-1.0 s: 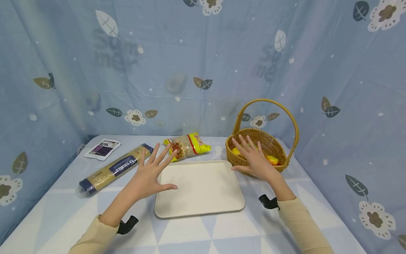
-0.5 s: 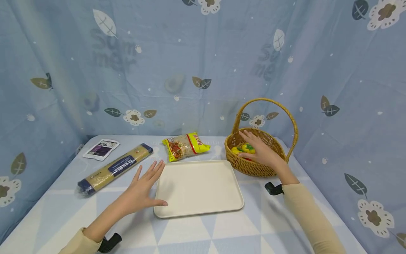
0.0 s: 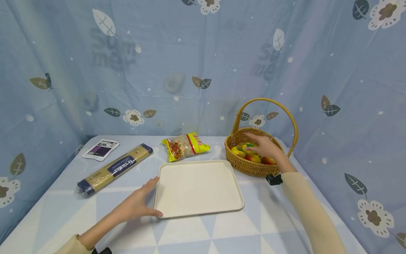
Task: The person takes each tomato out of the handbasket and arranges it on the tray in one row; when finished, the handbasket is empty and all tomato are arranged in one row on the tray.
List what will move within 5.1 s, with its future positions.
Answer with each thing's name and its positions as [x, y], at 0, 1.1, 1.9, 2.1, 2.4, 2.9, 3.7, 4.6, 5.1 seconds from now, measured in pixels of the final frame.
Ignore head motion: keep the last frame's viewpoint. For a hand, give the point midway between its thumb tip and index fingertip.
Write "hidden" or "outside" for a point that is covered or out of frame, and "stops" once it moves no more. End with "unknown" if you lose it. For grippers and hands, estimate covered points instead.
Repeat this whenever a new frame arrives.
yellow-red tomato with green top: [248, 149] [249, 148] [251, 146] [252, 144] [254, 142] [253, 141] [238, 142] [212, 152] [198, 160]
right hand: [243, 141] [249, 147] [252, 143] [253, 142] [255, 140] [255, 139] [240, 141] [214, 151] [200, 159]

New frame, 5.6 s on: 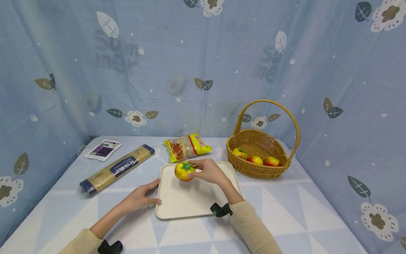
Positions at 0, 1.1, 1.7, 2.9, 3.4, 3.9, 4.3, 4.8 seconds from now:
yellow-red tomato with green top: [185, 171] [172, 181] stops
right hand: [185, 169] [172, 179] [174, 180] [196, 173] [209, 168] [222, 165] [231, 163] [244, 158]

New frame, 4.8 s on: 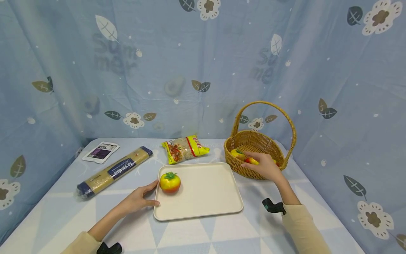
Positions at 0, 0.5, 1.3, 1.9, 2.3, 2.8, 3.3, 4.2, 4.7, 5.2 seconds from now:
right hand: [241, 159] [244, 152] [240, 149] [236, 153] [236, 153] [236, 152] [238, 148] [239, 143] [238, 145] [231, 150]

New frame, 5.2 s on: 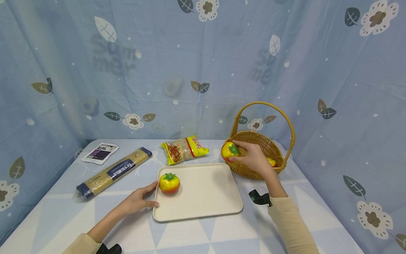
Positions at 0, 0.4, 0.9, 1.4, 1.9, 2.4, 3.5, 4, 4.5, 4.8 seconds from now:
yellow-red tomato with green top: [230, 151] [222, 156] [208, 162] [198, 172] [192, 180] stops
right hand: [230, 150] [221, 154] [206, 161] [195, 170] [189, 178] [187, 179] [189, 176] [193, 170] [200, 168] [205, 167]

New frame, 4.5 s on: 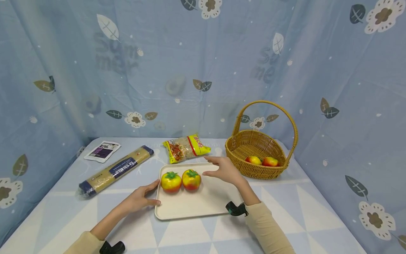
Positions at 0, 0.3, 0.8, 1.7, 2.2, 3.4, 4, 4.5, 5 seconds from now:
right hand: [202, 166] [207, 166] [216, 164] [238, 158] [251, 155] [251, 155] [245, 155] stops

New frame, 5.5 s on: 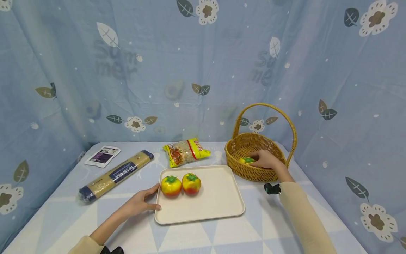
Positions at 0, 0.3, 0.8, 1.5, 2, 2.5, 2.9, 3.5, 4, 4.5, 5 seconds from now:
yellow-red tomato with green top: [247, 162] [248, 158] [248, 153] [239, 154] [228, 163] [221, 170] [215, 177] [211, 182] stops
right hand: [246, 161] [247, 156] [248, 151] [239, 152] [227, 161] [220, 168] [214, 176] [210, 180] stops

